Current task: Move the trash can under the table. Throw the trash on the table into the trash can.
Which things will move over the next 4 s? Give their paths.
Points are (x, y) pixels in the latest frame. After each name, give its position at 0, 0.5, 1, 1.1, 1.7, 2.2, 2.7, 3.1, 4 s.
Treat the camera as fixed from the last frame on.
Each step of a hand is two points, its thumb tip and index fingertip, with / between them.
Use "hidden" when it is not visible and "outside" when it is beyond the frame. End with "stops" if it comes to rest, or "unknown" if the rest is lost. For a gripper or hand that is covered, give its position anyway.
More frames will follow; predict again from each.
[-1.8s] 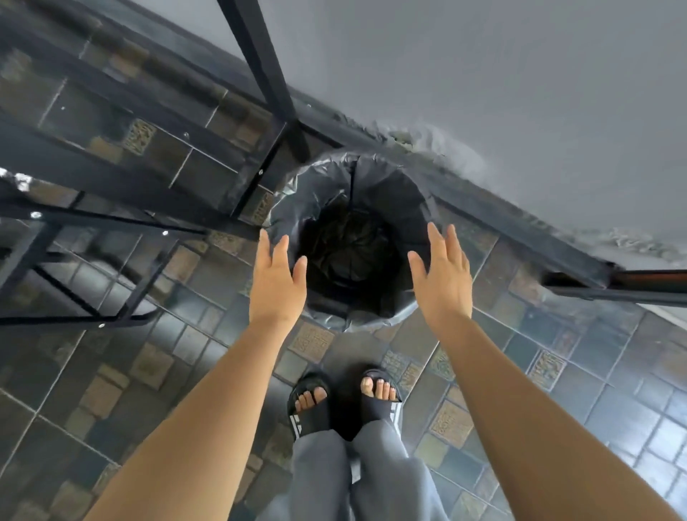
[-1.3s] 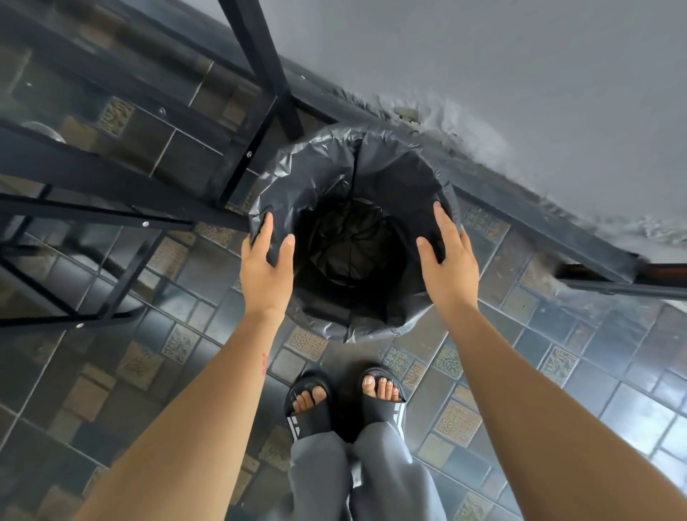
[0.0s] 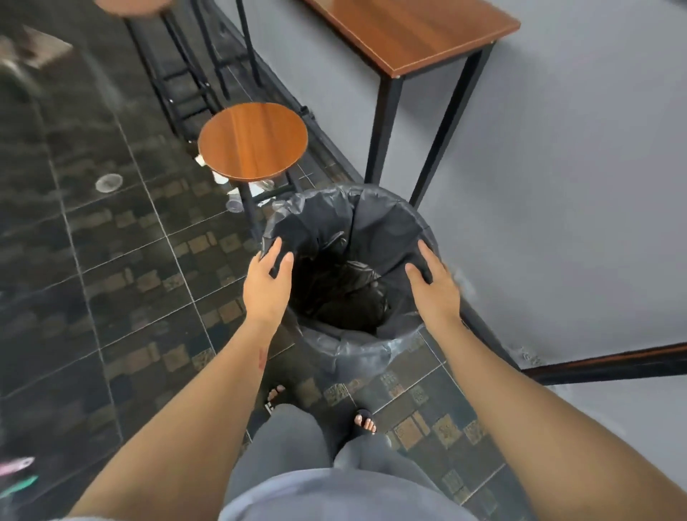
trash can with black liner: (350, 274) (117, 260) (48, 160) (52, 133) (121, 13) outside outside outside (207, 3)
left hand: (287, 252)/(276, 236) (41, 254)/(31, 238) outside outside (77, 0)/outside outside outside outside outside
right hand: (411, 261)/(422, 236) (189, 226)/(194, 201) (116, 135)/(124, 113) (120, 113)/(127, 93) (174, 9)/outside (210, 1)/outside (221, 4)/outside outside outside

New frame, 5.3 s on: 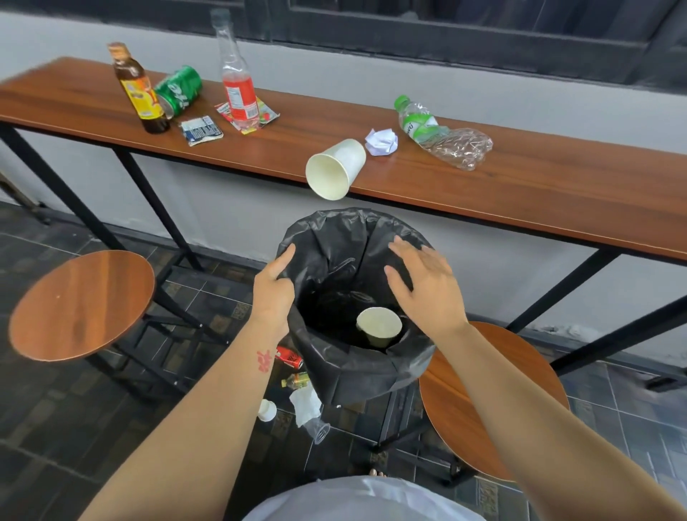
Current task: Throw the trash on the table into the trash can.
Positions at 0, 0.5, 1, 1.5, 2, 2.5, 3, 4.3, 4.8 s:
trash can with black liner: (356, 301) (324, 296) (322, 290) (317, 290) (326, 296) (344, 277) (343, 274) (363, 282) (369, 273)
large white paper cup: (336, 169) (336, 169) (345, 170) (326, 235) (339, 310) stops
crumpled white paper ball: (381, 142) (381, 142) (381, 142) (381, 142) (381, 142) (381, 142) (373, 151) (269, 300) (269, 300)
left hand: (285, 286)/(295, 247) (250, 287)/(261, 240) (246, 283)/(255, 237) (241, 276)/(249, 235) (254, 276)/(263, 237) (267, 262)/(275, 225) (268, 259)/(274, 225) (288, 258)/(299, 225) (296, 249)/(305, 219)
right hand: (388, 267)/(392, 244) (325, 183)/(354, 146) (376, 188)/(364, 143) (349, 246)/(336, 211) (347, 255)/(348, 221) (371, 160)/(381, 125) (370, 159)/(365, 147) (421, 157)/(452, 128) (434, 158)/(462, 135)

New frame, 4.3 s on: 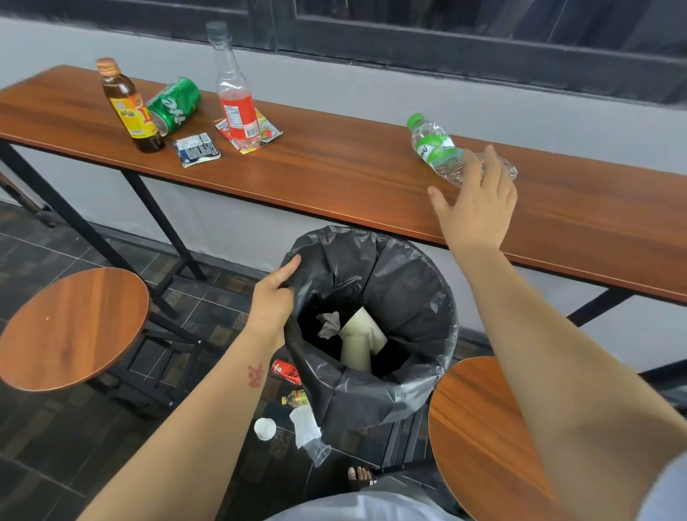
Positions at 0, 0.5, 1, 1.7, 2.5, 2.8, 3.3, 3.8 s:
trash can with black liner: (369, 324) (376, 313) (367, 317) (317, 322) (288, 307) (230, 300) (174, 285) (167, 268)
crushed plastic bottle with green label: (453, 158) (454, 162) (402, 176) (321, 304) (302, 325) stops
small blue and white sachet: (196, 149) (196, 149) (196, 149) (196, 149) (196, 149) (196, 149) (196, 149) (196, 164)
left hand: (286, 296)/(300, 258) (296, 285)/(306, 251) (283, 294)/(297, 255) (234, 303)/(241, 263) (199, 300)/(201, 262) (151, 278)/(156, 246) (102, 264)/(117, 230) (96, 248)/(110, 213)
right hand: (437, 187)/(472, 156) (451, 186)/(482, 161) (413, 208)/(437, 176) (346, 322)/(349, 282) (283, 288)/(288, 253) (223, 256)/(237, 224) (171, 176)/(195, 140) (192, 182)/(191, 170)

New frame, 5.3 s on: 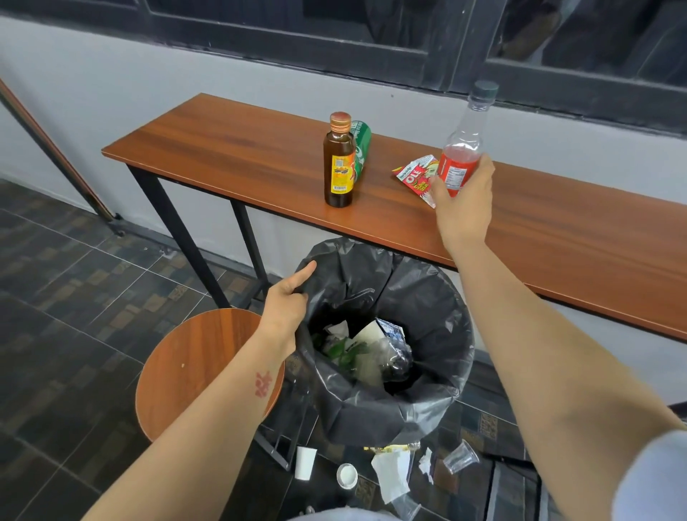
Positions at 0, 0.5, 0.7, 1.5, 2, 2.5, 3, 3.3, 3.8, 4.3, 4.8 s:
trash can with black liner: (383, 338) (384, 337) (385, 341) (383, 361) (375, 367) (387, 362) (380, 347) (366, 353) (353, 346) (320, 339) (304, 335)
clear bottle with red label: (463, 150) (455, 163) (443, 183) (362, 358) (369, 359) (369, 359) (369, 359) (369, 359) hidden hidden hidden
red and yellow snack wrapper: (422, 177) (422, 177) (422, 177) (422, 177) (422, 177) (448, 185) (414, 205) (366, 257) (341, 339) (276, 331) (276, 331)
left hand: (301, 301)/(313, 265) (302, 301)/(315, 263) (301, 305)/(314, 266) (298, 319)/(311, 278) (298, 319)/(314, 282) (307, 319)/(325, 280) (300, 312)/(315, 274) (293, 311)/(304, 275) (266, 310)/(274, 271) (235, 307)/(244, 269) (219, 305)/(229, 267)
right hand: (433, 176)/(481, 155) (429, 186)/(466, 162) (417, 208)/(452, 179) (371, 372)/(374, 330) (391, 289)/(405, 247) (429, 213)/(455, 188) (440, 226)/(434, 225) (401, 291)/(386, 264) (349, 343)/(350, 312) (346, 232)/(354, 211) (317, 168)/(359, 141)

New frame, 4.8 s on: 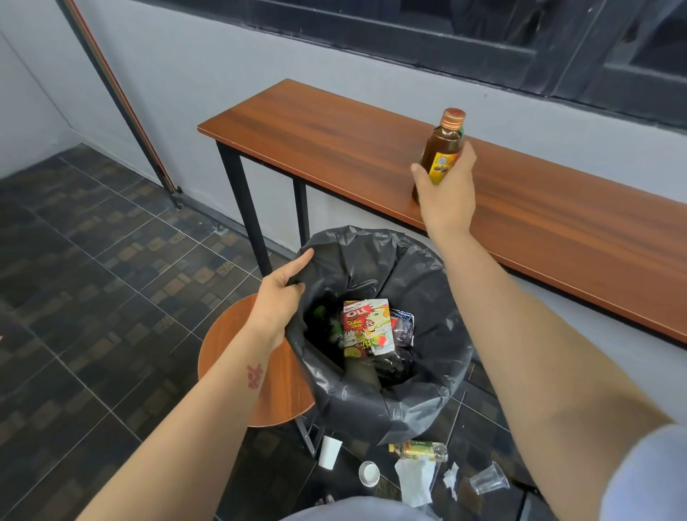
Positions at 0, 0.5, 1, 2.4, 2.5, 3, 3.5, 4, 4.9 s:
trash can with black liner: (378, 331) (380, 330) (379, 330) (378, 330) (378, 330) (378, 328) (372, 328) (370, 326) (400, 426)
large white paper cup: hidden hidden hidden (364, 371) (364, 371) (365, 374) (366, 376) (367, 378) outside
crushed plastic bottle with green label: (376, 360) (376, 360) (376, 360) (376, 360) (376, 360) (376, 360) (376, 360) (362, 356) (402, 495)
red and yellow snack wrapper: (367, 327) (367, 327) (367, 327) (367, 327) (367, 327) (367, 327) (367, 327) (365, 330) (398, 475)
brown glass bottle with yellow label: (440, 157) (415, 192) (373, 324) (376, 337) (376, 337) (376, 337) (376, 337) (377, 341) (413, 458)
green soda can: (449, 144) (449, 144) (449, 144) (441, 143) (431, 143) (379, 289) (383, 312) (385, 313) (419, 422)
left hand: (298, 288)/(312, 252) (319, 274)/(317, 247) (313, 274)/(311, 246) (307, 271)/(309, 247) (308, 271)/(310, 247) (313, 271)/(313, 248) (310, 274)/(311, 247) (313, 283)/(323, 270) (329, 436)/(307, 396)
right hand: (416, 163)/(462, 140) (393, 204)/(424, 177) (378, 342)/(383, 309) (418, 171)/(420, 159) (412, 174)/(413, 157) (383, 324)/(382, 289) (429, 300)/(440, 276) (440, 310)/(454, 284) (494, 427)/(510, 385)

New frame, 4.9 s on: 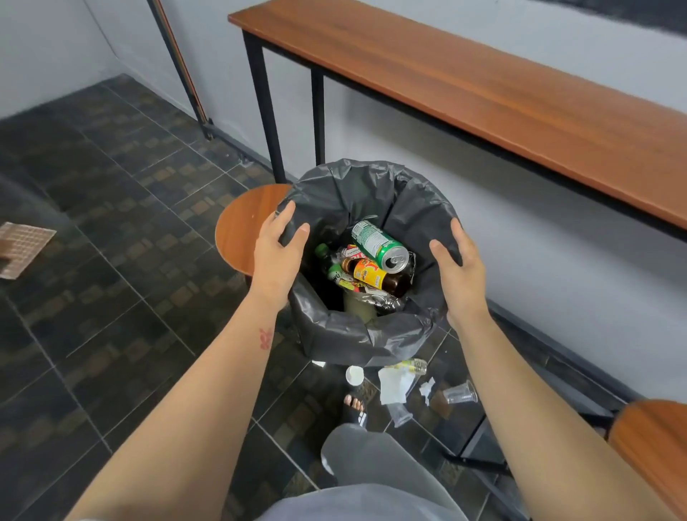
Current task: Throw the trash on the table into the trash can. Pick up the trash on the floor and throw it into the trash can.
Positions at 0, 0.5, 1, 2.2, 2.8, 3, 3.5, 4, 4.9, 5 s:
trash can with black liner: (368, 260) (329, 390) (299, 428) (252, 382) (236, 385) stops
large white paper cup: (360, 307) (326, 477) (312, 481) (270, 417) hidden hidden hidden hidden hidden hidden
crushed plastic bottle with green label: (357, 287) (330, 433) (309, 454) hidden hidden hidden hidden hidden hidden hidden
red and yellow snack wrapper: (352, 256) (309, 408) (284, 435) (265, 381) (265, 381) (265, 381) (265, 381) (265, 381) hidden hidden
brown glass bottle with yellow label: (372, 274) (333, 422) (305, 443) (267, 394) (267, 394) (267, 394) (267, 394) (267, 394) (267, 394) hidden
green soda can: (380, 246) (332, 388) (297, 418) (245, 397) stops
small white paper cup: (319, 363) (319, 363) (319, 363) (319, 363) (319, 363) (319, 363) (319, 363) (325, 353) (286, 378) (266, 387)
small white paper cup: (354, 375) (354, 375) (354, 375) (354, 375) (354, 375) (354, 375) (354, 375) (352, 375) (322, 370) (309, 372)
left hand: (305, 222)/(292, 199) (244, 405)/(225, 377) (239, 456)/(217, 442) (225, 411)/(210, 405) (280, 395)/(264, 387) (324, 382)/(312, 368) (327, 365)/(313, 355) (328, 364)/(316, 360) (292, 387)/(273, 383) (274, 394)/(255, 391)
right hand: (434, 240)/(455, 217) (380, 382)/(393, 346) (329, 404)/(332, 375) (274, 376)/(275, 356) (303, 378)/(305, 359) (331, 378)/(335, 357) (345, 380)/(349, 360) (351, 378)/(349, 359) (318, 375)/(330, 355) (306, 378)/(318, 357)

